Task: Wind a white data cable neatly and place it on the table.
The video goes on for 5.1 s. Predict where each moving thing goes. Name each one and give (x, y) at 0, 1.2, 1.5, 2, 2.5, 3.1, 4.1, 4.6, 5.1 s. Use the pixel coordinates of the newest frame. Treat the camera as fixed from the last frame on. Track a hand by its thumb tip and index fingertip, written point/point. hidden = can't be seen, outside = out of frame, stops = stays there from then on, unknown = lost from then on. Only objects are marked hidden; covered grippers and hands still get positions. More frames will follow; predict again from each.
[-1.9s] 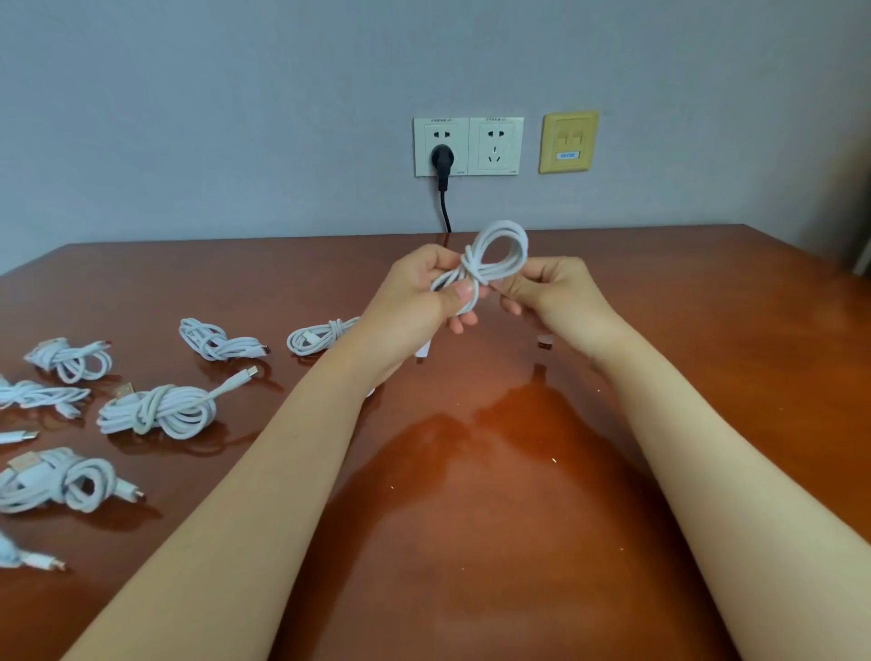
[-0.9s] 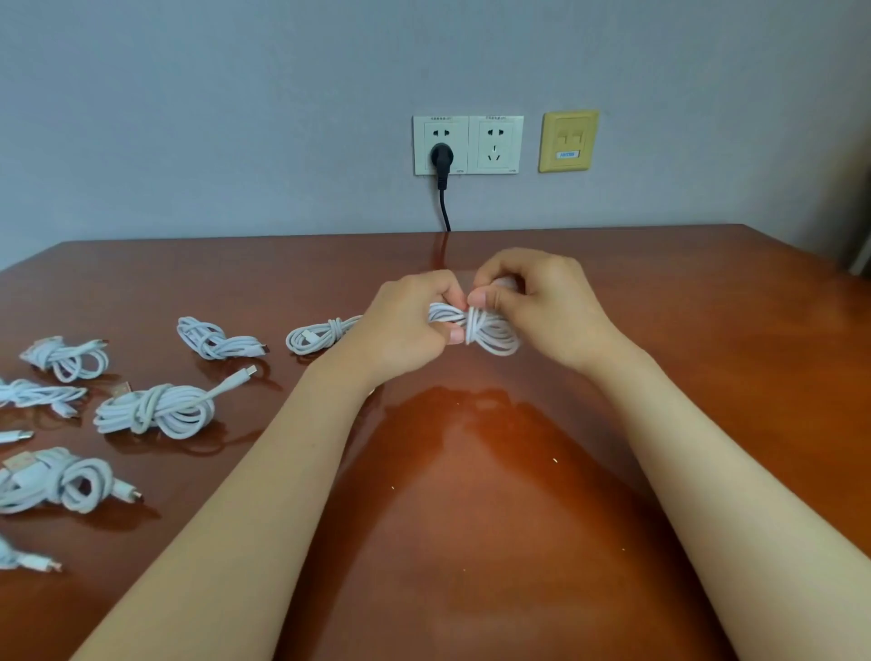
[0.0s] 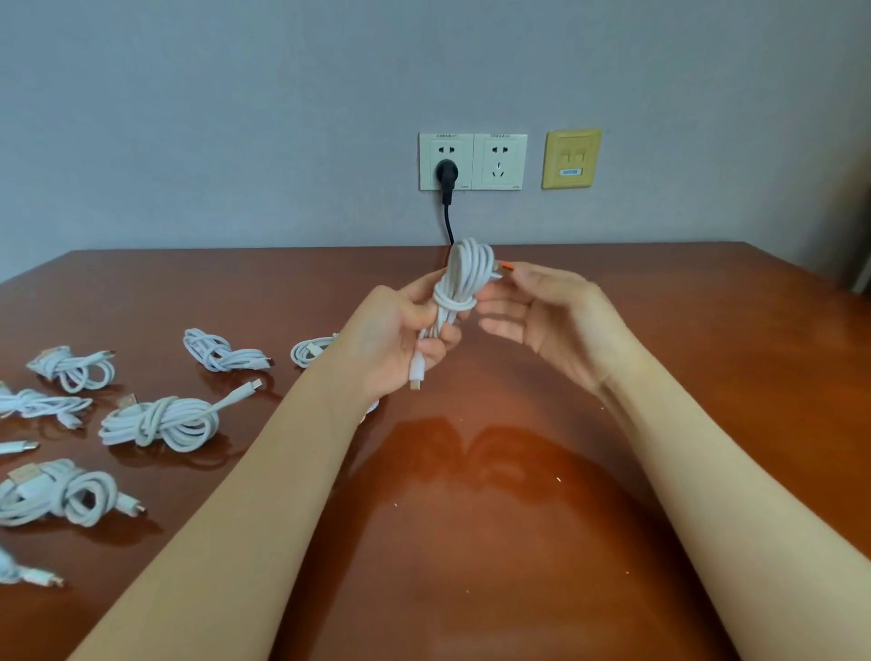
thick white data cable: (456, 293) (475, 330) (457, 335) (459, 341) (471, 343) (480, 340) (479, 305) (477, 317) (458, 336)
thick bluish-white cable: (340, 394) (340, 394) (340, 394) (340, 394) (340, 394) (340, 394) (340, 394) (337, 405) (334, 416)
left hand: (438, 326)/(468, 276) (477, 309)/(478, 317) (461, 310)/(464, 309) (457, 317)/(476, 309) (474, 319)/(481, 299) (479, 314)/(480, 294) (473, 292)/(477, 274) (427, 311)/(435, 288) (295, 399)/(359, 389)
right hand: (506, 274)/(480, 278) (479, 285)/(480, 295) (467, 296)/(470, 297) (469, 310)/(478, 316) (481, 317)/(488, 335) (472, 320)/(452, 322) (474, 284)/(465, 290) (474, 306)/(458, 314) (453, 327)/(456, 357)

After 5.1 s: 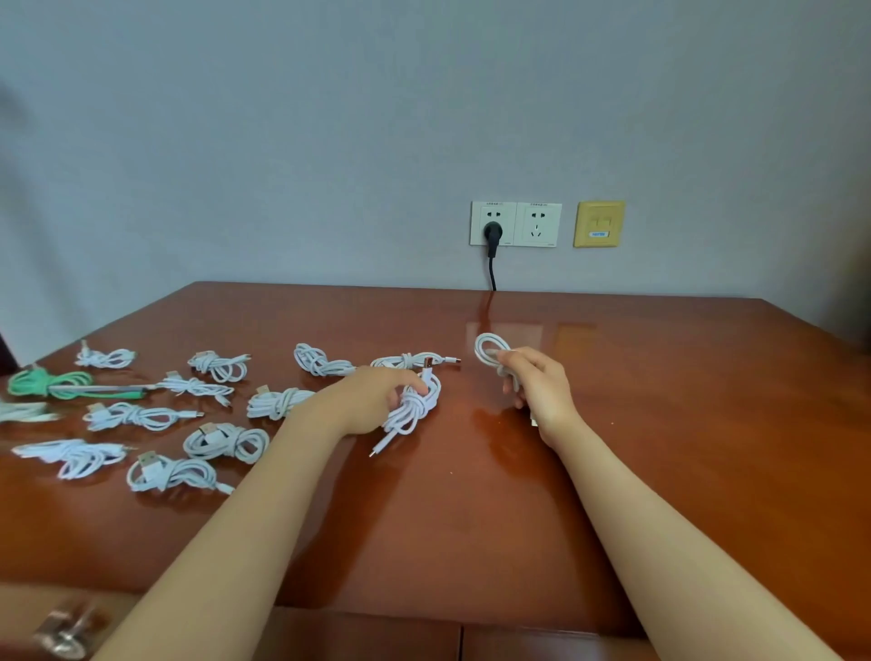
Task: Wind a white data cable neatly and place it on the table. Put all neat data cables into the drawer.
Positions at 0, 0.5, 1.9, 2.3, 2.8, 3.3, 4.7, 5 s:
thick white data cable: (499, 358) (508, 362) (414, 432) stops
thick bluish-white cable: (410, 408) (446, 392) (434, 389) stops
wooden drawer with ring pull: (82, 627) (82, 627) (82, 627) (82, 627) (47, 649) outside outside outside
thin white audio cable: (72, 455) (72, 455) (72, 455) (72, 455) (72, 455) (72, 455) (49, 454) (31, 464)
left hand: (378, 397)/(422, 395) (441, 391)/(418, 372) outside (99, 628)/(31, 629) (74, 635)/(13, 660) outside outside outside
right hand: (496, 352)/(498, 374) (494, 372)/(509, 355) (86, 608)/(70, 538) (93, 612)/(57, 536) (91, 616)/(41, 546) outside/(9, 615) (52, 463)/(72, 426) (30, 475)/(54, 434)

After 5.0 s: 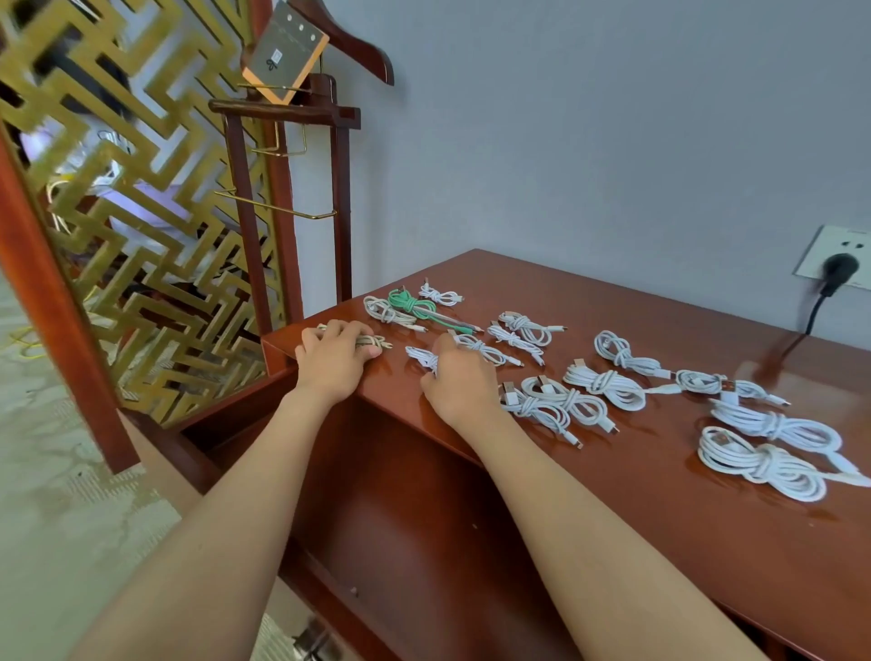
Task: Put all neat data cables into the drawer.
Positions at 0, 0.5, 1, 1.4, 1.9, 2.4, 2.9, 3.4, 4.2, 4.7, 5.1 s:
thin beige cable: (354, 338) (351, 372) (300, 413) (340, 432) (324, 431) (314, 427) (311, 411) stops
thin white audio cable: (425, 358) (407, 372) (373, 411) (383, 460) (378, 457) (386, 460) (398, 464) stops
off-white USB cable: (389, 313) (389, 313) (389, 313) (389, 313) (389, 313) (389, 313) (389, 313) (385, 312) (356, 354) (294, 436) (290, 440)
white USB cable: (483, 350) (483, 350) (483, 350) (483, 350) (483, 350) (483, 350) (483, 350) (465, 342) (370, 379) (346, 445) (356, 483)
left hand: (375, 339)/(371, 329) (343, 357)/(361, 348) (292, 390)/(305, 386) (333, 406)/(351, 395) (315, 406)/(338, 393) (295, 414)/(334, 381) (352, 324)/(377, 304) (390, 326)/(403, 299) (335, 356)/(360, 340) (274, 430)/(304, 429) (270, 446)/(307, 422)
right hand: (431, 367)/(441, 342) (412, 376)/(423, 356) (386, 411)/(383, 389) (397, 457)/(393, 444) (386, 466)/(394, 427) (360, 443)/(359, 432) (444, 371)/(452, 344) (461, 364)/(474, 329) (381, 382)/(381, 368) (359, 447)/(365, 439) (364, 494)/(379, 486)

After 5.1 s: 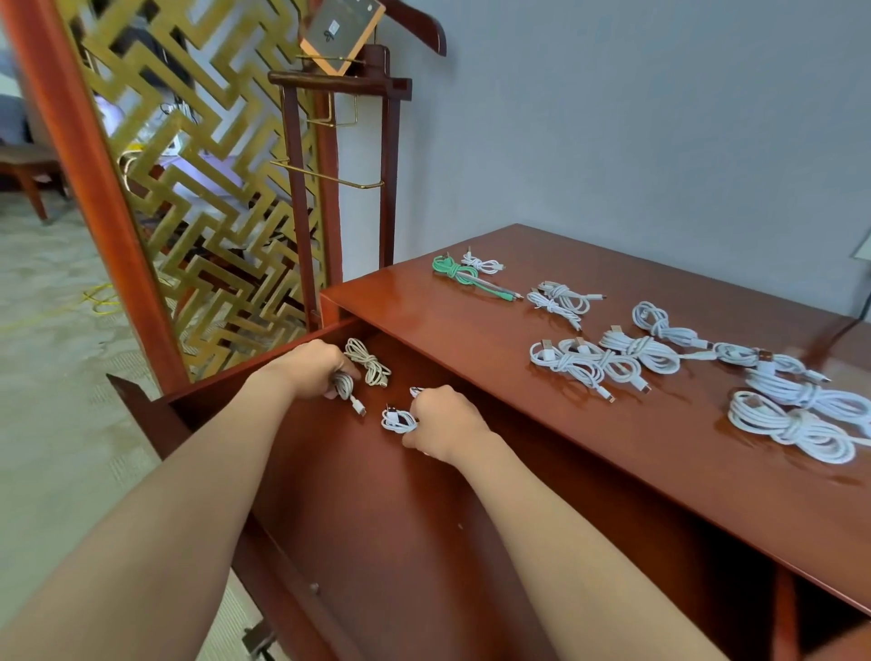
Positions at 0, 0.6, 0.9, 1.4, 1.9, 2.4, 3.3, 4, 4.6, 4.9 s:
white USB cable: (403, 421) (428, 435) stops
green multi-head cable: (461, 274) (461, 274) (461, 274) (461, 274) (465, 275) (461, 289) (309, 399) (303, 408) stops
slim white USB cable: (554, 308) (554, 308) (554, 308) (554, 308) (532, 305) (515, 290) (382, 450) (406, 474) stops
left hand: (325, 390)/(356, 373) (431, 293)/(446, 298) (469, 304)/(479, 274) (474, 292)/(483, 275) (462, 282)/(465, 255) (441, 291)/(458, 268) (283, 405)/(313, 400) (358, 326)/(385, 344) (478, 302)/(499, 269) (486, 288)/(494, 267)
right hand: (409, 433)/(422, 426) (491, 319)/(493, 321) (535, 310)/(540, 308) (532, 319)/(546, 296) (544, 319)/(547, 316) (540, 301)/(532, 292) (371, 464)/(382, 437) (412, 403)/(423, 389) (546, 317)/(548, 325) (555, 321)/(560, 306)

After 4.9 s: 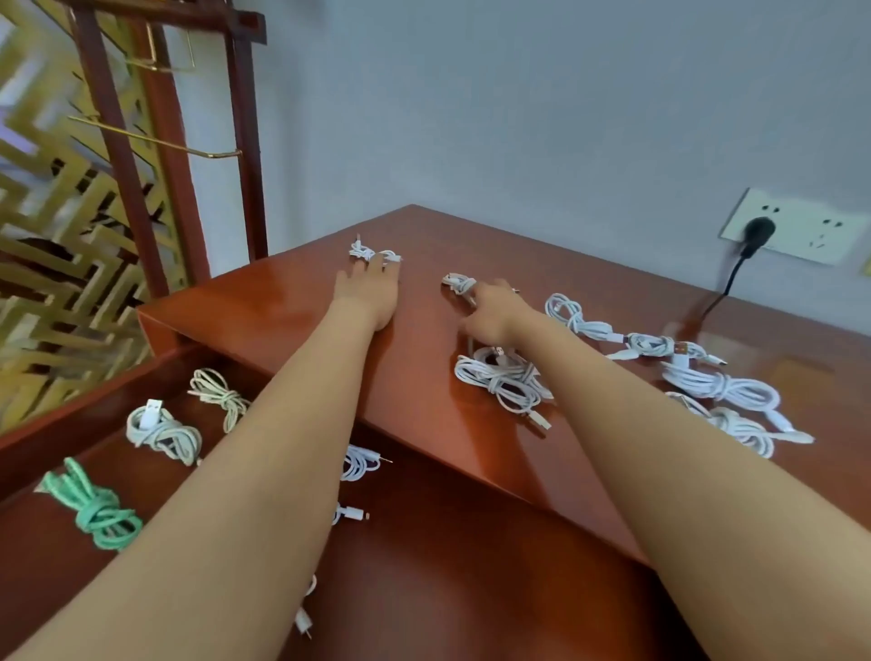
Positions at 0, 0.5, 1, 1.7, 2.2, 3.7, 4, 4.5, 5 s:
thick white data cable: (728, 427) (728, 427) (728, 427) (728, 427) (728, 427) (728, 427) (728, 427) (734, 424) (678, 462)
small white cable: (374, 253) (385, 262) (375, 277) (248, 346) (88, 556) hidden hidden hidden hidden
coiled white USB cable: (470, 288) (458, 286) (429, 293) (315, 341) (191, 592) outside stops
white charging cable: (498, 382) (498, 382) (498, 382) (498, 382) (498, 382) (498, 382) (498, 382) (504, 389) (516, 408)
left hand: (382, 283)/(390, 257) (368, 265)/(379, 235) (351, 273)/(364, 258) (222, 345)/(256, 326) (49, 565)/(111, 530) (441, 379)/(469, 383) (515, 398)/(545, 377) (504, 407)/(535, 380) (508, 433)/(547, 402)
right hand: (466, 321)/(470, 301) (464, 298)/(472, 285) (449, 304)/(453, 297) (300, 347)/(329, 344) (171, 603)/(217, 593) (475, 474)/(486, 470) (594, 451)/(604, 453) (695, 427)/(690, 408) (652, 481)/(646, 406)

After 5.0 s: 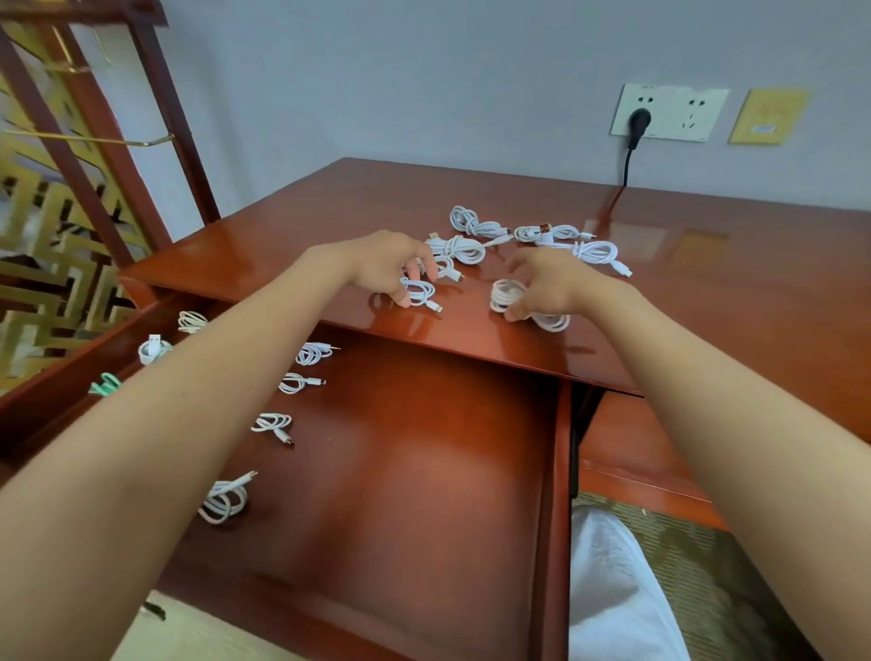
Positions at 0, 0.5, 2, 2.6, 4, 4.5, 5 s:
thick white data cable: (528, 304) (457, 351) (471, 405) (471, 405) (471, 405) (471, 405) hidden
white charging cable: (410, 289) (397, 334) (379, 383) stops
gray-white USB cable: (438, 268) (438, 268) (438, 268) (433, 264) (412, 293) (378, 401) (357, 418)
large white cable bundle: (457, 249) (457, 249) (457, 249) (457, 249) (455, 273) (451, 373) (457, 453)
left hand: (406, 307)/(434, 282) (397, 351)/(420, 327) (394, 337)/(408, 350) (425, 275)/(435, 239) (407, 299)/(412, 280) (373, 415)/(386, 387) (356, 429)/(375, 400)
right hand: (505, 317)/(506, 271) (439, 374)/(428, 324) (439, 326)/(431, 322) (473, 263)/(460, 223) (453, 283)/(461, 263) (429, 392)/(439, 355) (444, 478)/(446, 437)

